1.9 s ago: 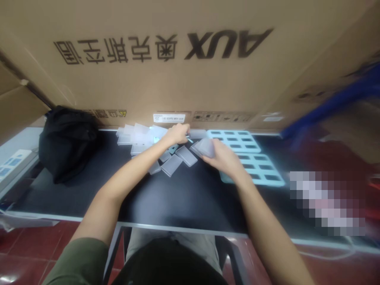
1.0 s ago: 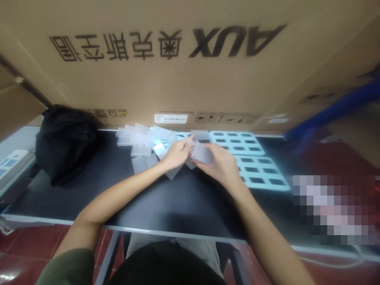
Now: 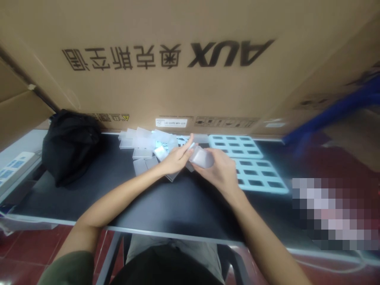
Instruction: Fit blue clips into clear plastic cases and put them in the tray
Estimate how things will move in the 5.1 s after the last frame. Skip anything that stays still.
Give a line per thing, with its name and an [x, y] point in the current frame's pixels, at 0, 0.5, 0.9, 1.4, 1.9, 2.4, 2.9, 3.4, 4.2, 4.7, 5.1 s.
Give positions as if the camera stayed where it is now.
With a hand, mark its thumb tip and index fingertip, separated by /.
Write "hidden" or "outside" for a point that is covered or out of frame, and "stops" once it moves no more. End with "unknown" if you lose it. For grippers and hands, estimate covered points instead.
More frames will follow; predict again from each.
clear plastic case: [198, 156] [188, 150] hidden hidden hidden [174, 190] [173, 185] [227, 135] [222, 136] stops
blue slotted lid: [191, 146] [186, 145] [174, 195] [175, 195] [175, 187] [173, 185] [173, 181] [227, 129] [222, 130] stops
small blue clip: hidden hidden [190, 144] [186, 140] [186, 133] [179, 175] [177, 177] [232, 125] [226, 126] stops
blue slotted lid: hidden hidden [181, 146] [181, 146] [181, 146] [181, 146] [181, 146] [181, 146] [181, 146] [188, 144] [193, 143]
clear plastic case: [203, 158] [209, 157] [221, 170] [203, 185] stops
left hand: [194, 149]/[196, 135] [190, 154]/[198, 134] [175, 199]/[184, 189] [173, 199]/[184, 189] [176, 199]/[176, 180] [176, 197]/[175, 185] [177, 196]/[174, 178] [179, 202]/[178, 194] [177, 189]/[179, 184] [182, 148]/[186, 146] [187, 142]/[189, 143]
right hand: [195, 160]/[201, 152] [198, 162]/[207, 152] [214, 174]/[223, 169] [190, 143]/[187, 142] [191, 140]/[189, 134] [181, 181]/[181, 179] [172, 185]/[175, 165] [219, 132]/[233, 121] [216, 136]/[228, 125] [198, 159]/[203, 151] [200, 157]/[205, 147]

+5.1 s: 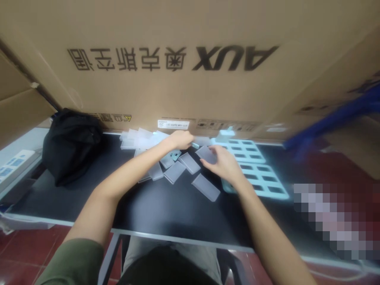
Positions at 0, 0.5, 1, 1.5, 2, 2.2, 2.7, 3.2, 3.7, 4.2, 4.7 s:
clear plastic case: [207, 155] [203, 156] [203, 157] [195, 159] [195, 162] [198, 162] [194, 155] [177, 198] [176, 191] [176, 186] [193, 176]
blue slotted lid: [195, 145] [188, 146] [187, 147] [188, 152] [192, 152] [194, 152] [194, 144] [178, 192] [178, 186] [177, 181] [193, 170]
small blue clip: hidden hidden hidden hidden hidden hidden hidden [181, 140] [182, 134] [183, 172] [197, 167]
left hand: [189, 144]/[190, 145] [188, 149]/[192, 146] [190, 148]/[192, 150] [187, 150]/[191, 155] [188, 151]/[195, 153] [195, 159]/[197, 147] [194, 148]/[193, 139] [173, 198]/[184, 185] [179, 196]/[181, 181] [180, 191]/[181, 180] [188, 184]/[186, 165]
right hand: [201, 159]/[206, 150] [199, 161]/[201, 147] [200, 161]/[203, 145] [195, 164]/[196, 147] [193, 164]/[191, 144] [195, 163]/[195, 145] [193, 161]/[205, 138] [187, 142]/[182, 139] [189, 142]/[188, 141] [184, 178]/[183, 176] [187, 175]/[192, 160]

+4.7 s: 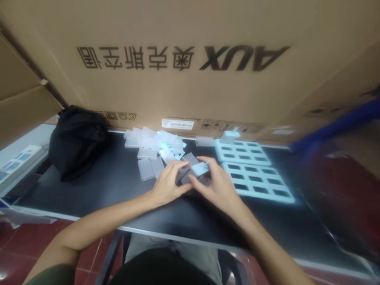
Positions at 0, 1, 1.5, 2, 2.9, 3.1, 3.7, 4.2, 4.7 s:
clear plastic case: [200, 174] [245, 140] stops
blue slotted lid: [200, 169] [246, 135] stops
small blue clip: [205, 165] [253, 131] stops
clear plastic case: [210, 192] [211, 197] [211, 202] [197, 198] [187, 191] [184, 182] [185, 185] [184, 184] [182, 183]
blue slotted lid: hidden hidden hidden hidden [200, 150] [199, 172] [187, 185] [187, 183] [185, 182]
left hand: [193, 184]/[191, 164] [205, 208]/[212, 202] [206, 211]/[211, 194] [202, 213]/[204, 188] [199, 212]/[191, 175] [196, 205]/[184, 166] [196, 204]/[192, 172] [191, 190]/[194, 173] [188, 189]/[192, 172]
right hand: [192, 175]/[197, 159] [236, 141]/[252, 131] [237, 141]/[246, 130] [192, 148]/[184, 148] [198, 155]/[204, 157] [197, 176]/[201, 177] [186, 182]/[192, 192] [186, 152]/[191, 158] [173, 149]/[181, 142]

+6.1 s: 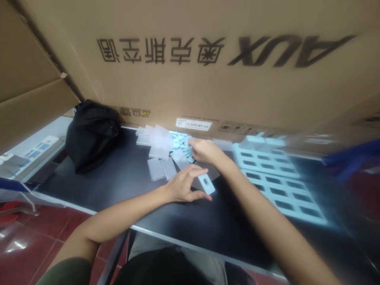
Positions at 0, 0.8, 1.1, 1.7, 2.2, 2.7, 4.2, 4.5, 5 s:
clear plastic case: [202, 185] [207, 177] [208, 175] [260, 159] [293, 150] stops
blue slotted lid: [206, 183] [207, 172] [207, 170] [260, 154] [295, 143] stops
small blue clip: [190, 143] [219, 164] [214, 167] hidden hidden hidden [305, 139] stops
clear plastic case: [221, 158] [221, 158] [221, 158] [221, 158] [221, 158] [221, 158] [245, 166] [249, 169] [243, 172]
blue slotted lid: hidden hidden hidden [193, 157] [193, 157] [193, 157] [211, 148] [213, 155] [207, 153]
left hand: [211, 203]/[207, 172] [202, 182]/[201, 163] [203, 182]/[200, 163] [206, 186]/[211, 185] [205, 185]/[209, 185] [202, 177]/[202, 176] [205, 156]/[205, 149] [207, 155]/[209, 153] [198, 153]/[202, 147]
right hand: [197, 150]/[190, 148] [213, 169]/[209, 165] [199, 176]/[203, 157] unknown

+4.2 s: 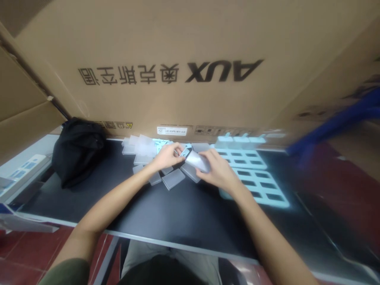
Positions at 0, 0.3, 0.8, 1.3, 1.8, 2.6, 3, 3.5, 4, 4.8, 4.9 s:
clear plastic case: [197, 162] [194, 163] [189, 165] [191, 166] [184, 168] [175, 181] [173, 176] [174, 177] [201, 165] [224, 151] [224, 151]
blue slotted lid: [186, 151] [186, 157] [181, 156] [183, 160] [178, 160] [179, 177] [178, 171] [179, 171] [206, 159] [230, 146] [229, 146]
small blue clip: hidden hidden hidden hidden hidden [173, 147] [187, 152] [183, 168] [211, 155] [234, 143] [234, 142]
left hand: [183, 159]/[183, 153] [183, 158]/[186, 156] [175, 157]/[179, 151] [184, 169]/[183, 159] [176, 172]/[177, 165] [176, 188]/[176, 174] [175, 180]/[170, 169] [176, 180]/[171, 170] [178, 180]/[177, 171] [178, 188]/[177, 183] [178, 188]/[178, 183]
right hand: [198, 167]/[197, 156] [195, 168]/[192, 154] [189, 170]/[187, 153] [189, 171]/[187, 154] [189, 150]/[183, 143] [175, 150]/[169, 146] [180, 160]/[182, 156] [180, 174]/[177, 167] [208, 162]/[203, 156] [230, 151]/[229, 146] [230, 150]/[231, 146]

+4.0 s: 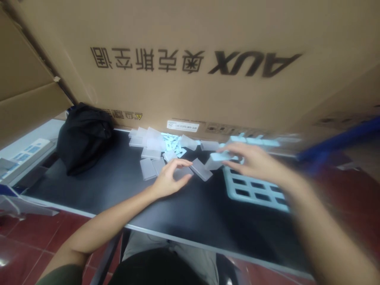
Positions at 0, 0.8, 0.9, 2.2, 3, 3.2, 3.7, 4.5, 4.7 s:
clear plastic case: [217, 162] [237, 150] [237, 150] [240, 149] stops
blue slotted lid: [221, 157] [243, 145] stops
small blue clip: [226, 153] [249, 142] stops
clear plastic case: [201, 169] [201, 169] [201, 169] [200, 164] [213, 165] [213, 164] [218, 161] [180, 152] [160, 147]
blue slotted lid: hidden hidden hidden hidden [194, 154] [197, 155] [204, 152] [177, 142] [159, 139]
left hand: [190, 176]/[189, 167] [186, 184]/[186, 179] [186, 184]/[186, 178] [189, 162]/[185, 157] [189, 158]/[194, 154] [196, 158]/[199, 157] [207, 161]/[204, 152] [175, 149]/[173, 142] [158, 144]/[154, 138]
right hand: [223, 160]/[217, 154] [243, 150]/[242, 145] [243, 150]/[244, 145] [198, 165]/[201, 157] [208, 169]/[210, 160] [207, 168]/[208, 158] [210, 165]/[212, 154] [193, 149]/[189, 142] [182, 144]/[178, 143]

